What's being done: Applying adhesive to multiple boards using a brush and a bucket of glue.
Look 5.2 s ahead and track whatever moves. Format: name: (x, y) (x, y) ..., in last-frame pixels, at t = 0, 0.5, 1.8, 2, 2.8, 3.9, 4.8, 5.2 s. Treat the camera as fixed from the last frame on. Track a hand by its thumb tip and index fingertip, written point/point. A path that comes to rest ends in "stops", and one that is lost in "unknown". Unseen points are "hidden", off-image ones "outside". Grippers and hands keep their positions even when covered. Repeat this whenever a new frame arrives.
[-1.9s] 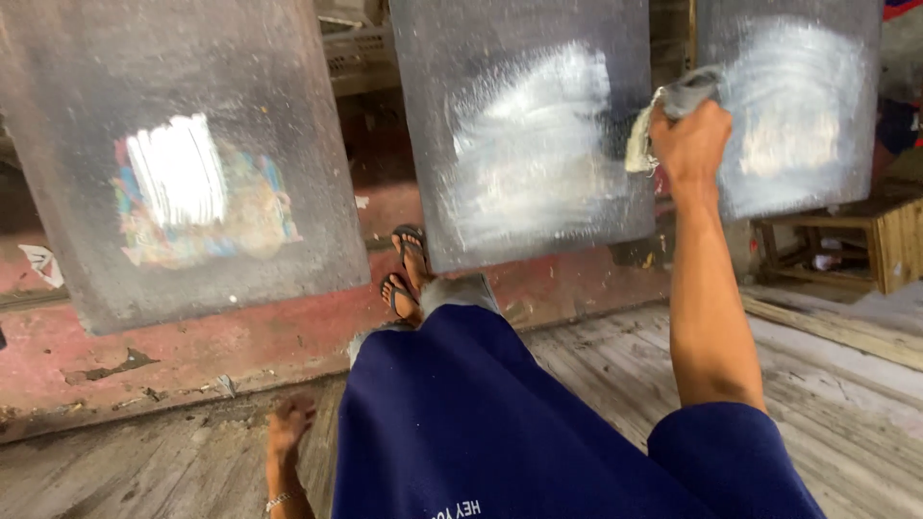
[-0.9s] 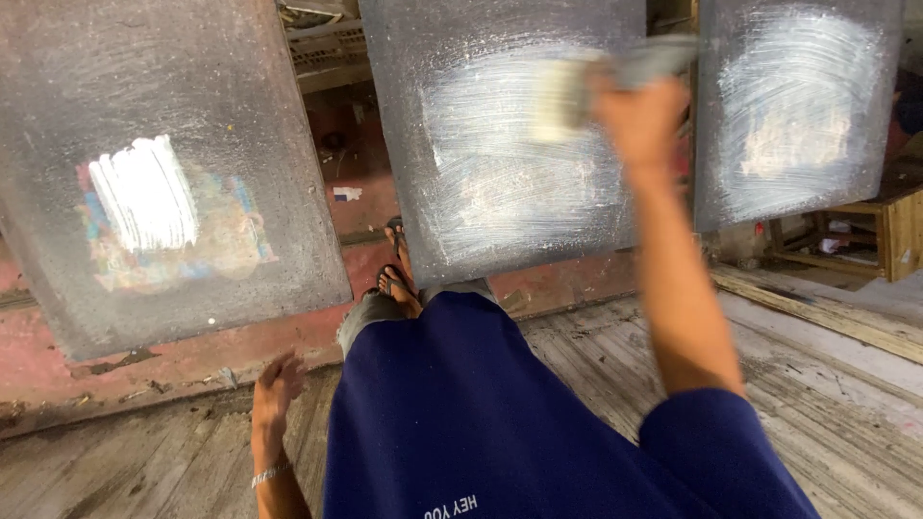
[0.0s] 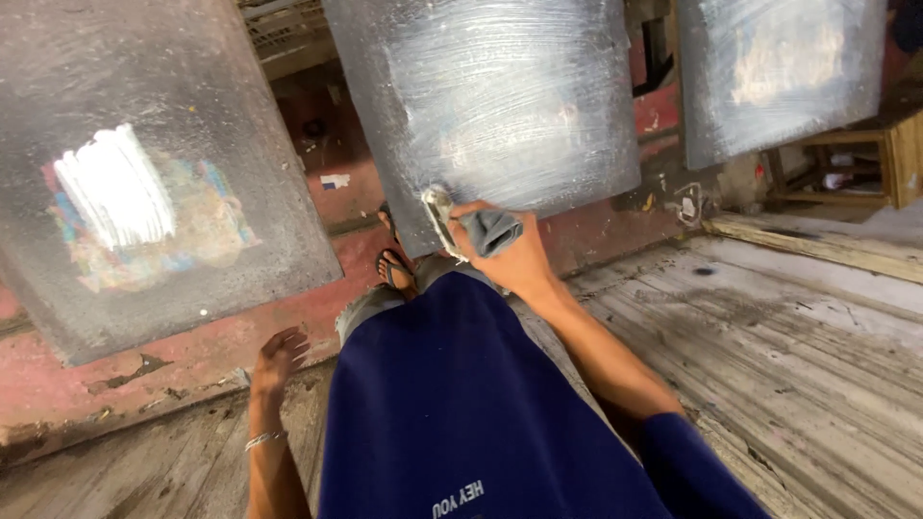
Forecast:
wide glue brush with grey wrapped handle: (467, 226) (405, 123) (151, 212) outside (254, 249) (201, 22) outside outside
left hand: (296, 336)/(298, 326) (282, 347)/(289, 340) (82, 479)/(99, 469) (66, 462)/(86, 446) (45, 485)/(69, 483) (22, 473)/(42, 462) outside outside
right hand: (457, 229)/(452, 221) (388, 121)/(387, 119) (115, 214)/(150, 221) outside (244, 247)/(250, 251) (207, 14)/(187, 4) outside outside

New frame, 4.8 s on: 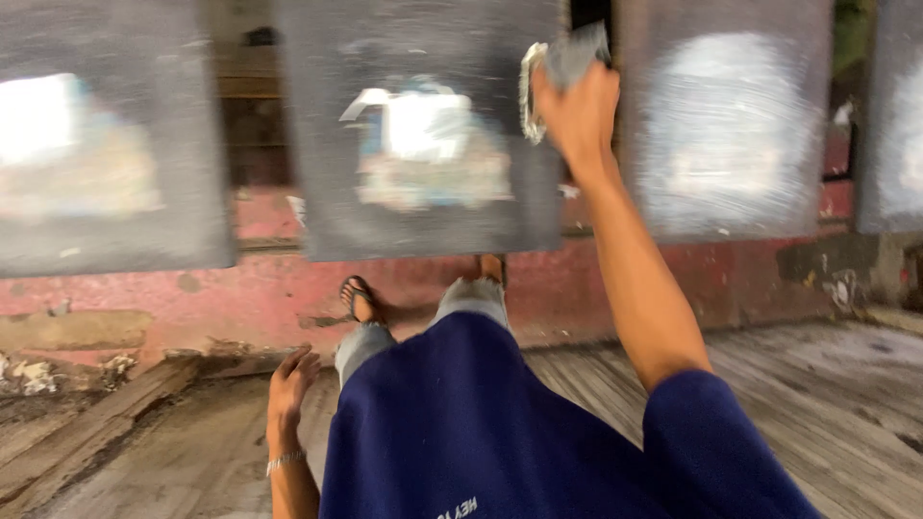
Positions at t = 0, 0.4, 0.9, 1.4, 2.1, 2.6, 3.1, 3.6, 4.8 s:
wide glue brush with grey wrapped handle: (558, 75) (451, 136) (409, 218) (359, 197) (531, 98) (470, 34) (453, 103) (373, 192) (91, 1)
left hand: (313, 356)/(311, 347) (221, 419)/(230, 411) (220, 387)/(226, 379) (200, 369)/(209, 361) (191, 371)/(208, 370) (201, 333)/(217, 336) (191, 321)/(218, 319) (213, 313)/(226, 303) (69, 373)/(105, 365)
right hand: (540, 64)/(548, 85) (446, 127)/(450, 134) (399, 199)/(412, 236) (345, 206)/(354, 191) (523, 75)/(539, 88) (473, 18)/(474, 16) (440, 89)/(452, 104) (350, 181)/(360, 183) outside/(118, 13)

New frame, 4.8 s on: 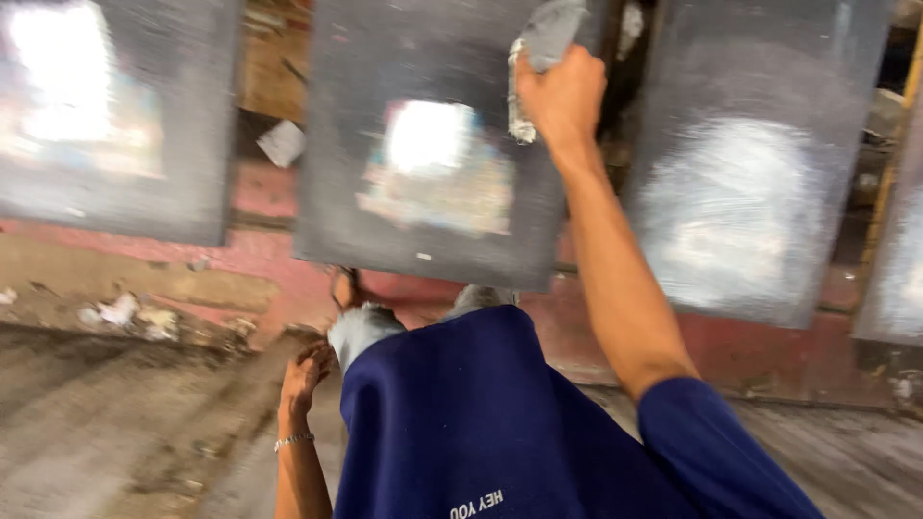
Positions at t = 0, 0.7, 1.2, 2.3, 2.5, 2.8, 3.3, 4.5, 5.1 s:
wide glue brush with grey wrapped handle: (538, 61) (338, 182) (359, 224) (364, 46) (477, 55) (499, 78) (462, 173) outside outside
left hand: (320, 349)/(327, 343) (196, 325)/(205, 322) (174, 318)/(184, 314) (180, 319)/(196, 325) (173, 306)/(207, 299) (196, 308)/(210, 305) (209, 308)/(225, 302) outside outside
right hand: (522, 52)/(547, 72) (452, 184)/(471, 171) (333, 216)/(354, 216) (357, 31)/(365, 29) (486, 38)/(492, 22) (483, 86)/(478, 76) (448, 164)/(449, 168) outside outside

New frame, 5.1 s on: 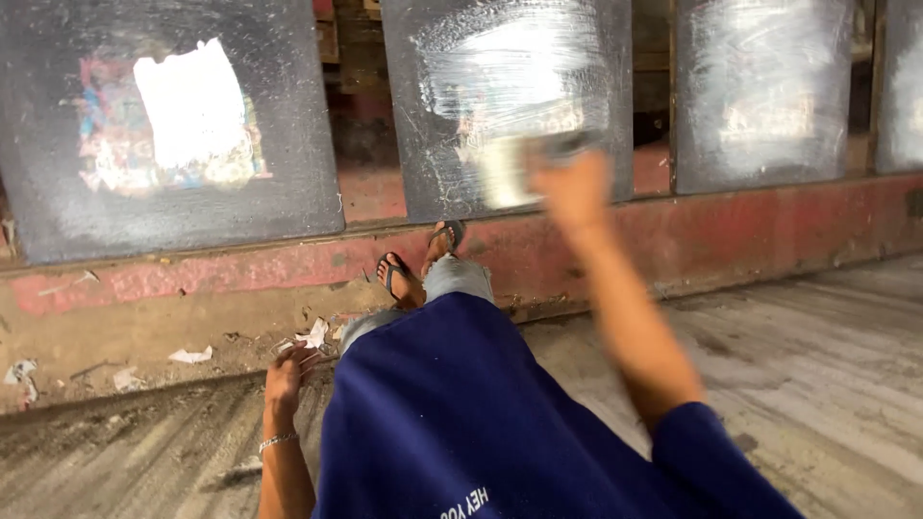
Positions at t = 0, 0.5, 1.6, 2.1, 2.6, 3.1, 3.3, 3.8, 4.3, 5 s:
wide glue brush with grey wrapped handle: (531, 161) (510, 146) outside (421, 3) (45, 58) outside (314, 179) (187, 82) outside (291, 83)
left hand: (302, 350)/(309, 344) (300, 352)/(305, 342) (275, 311)/(288, 302) (264, 353)/(267, 369) (88, 407)/(109, 405) outside/(10, 369) outside outside/(18, 429) outside/(2, 385) outside/(2, 416)
right hand: (515, 172)/(530, 166) (493, 130)/(503, 170) outside outside outside/(40, 43) outside (300, 159)/(324, 161) (175, 80)/(178, 82) outside (287, 76)/(289, 79)

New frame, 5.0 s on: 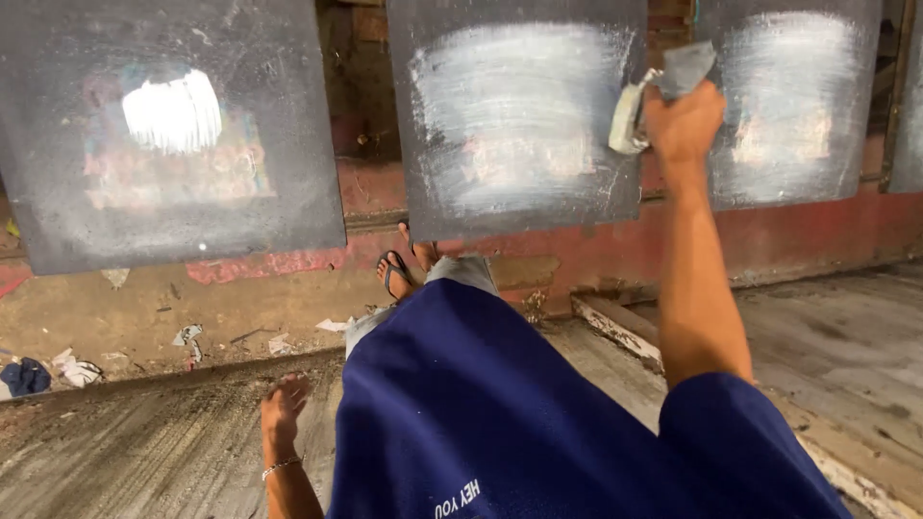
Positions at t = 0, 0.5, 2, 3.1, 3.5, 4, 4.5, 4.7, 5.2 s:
wide glue brush with grey wrapped handle: (658, 94) (635, 178) (369, 42) (68, 234) (99, 188) (179, 71) (228, 1) outside (3, 95)
left hand: (282, 380)/(299, 374) (266, 391)/(277, 385) (249, 357)/(260, 344) outside/(16, 357) (26, 399)/(51, 382) (1, 400)/(51, 395) (51, 399)/(90, 390) (68, 372)/(108, 359) (58, 382)/(100, 365)
right hand: (655, 88)/(657, 90) (631, 169)/(636, 170) (349, 28)/(350, 30) (37, 233)/(69, 220) (77, 187)/(95, 178) (176, 93)/(170, 108) (209, 8)/(225, 20) outside outside

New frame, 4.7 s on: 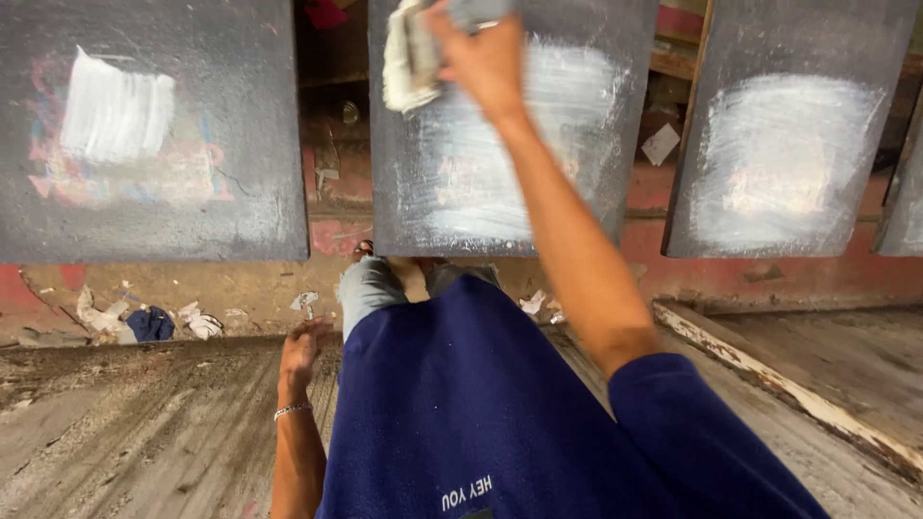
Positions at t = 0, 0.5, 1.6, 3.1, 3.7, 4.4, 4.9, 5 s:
wide glue brush with grey wrapped handle: (440, 37) (437, 100) (504, 191) (258, 136) (231, 208) outside outside outside
left hand: (311, 332)/(325, 323) (303, 340)/(318, 327) (250, 378)/(270, 376) outside outside outside outside outside/(3, 301)
right hand: (445, 24)/(447, 12) (432, 93)/(430, 98) (491, 182)/(488, 196) (232, 122)/(256, 121) (216, 214)/(229, 204) outside outside outside

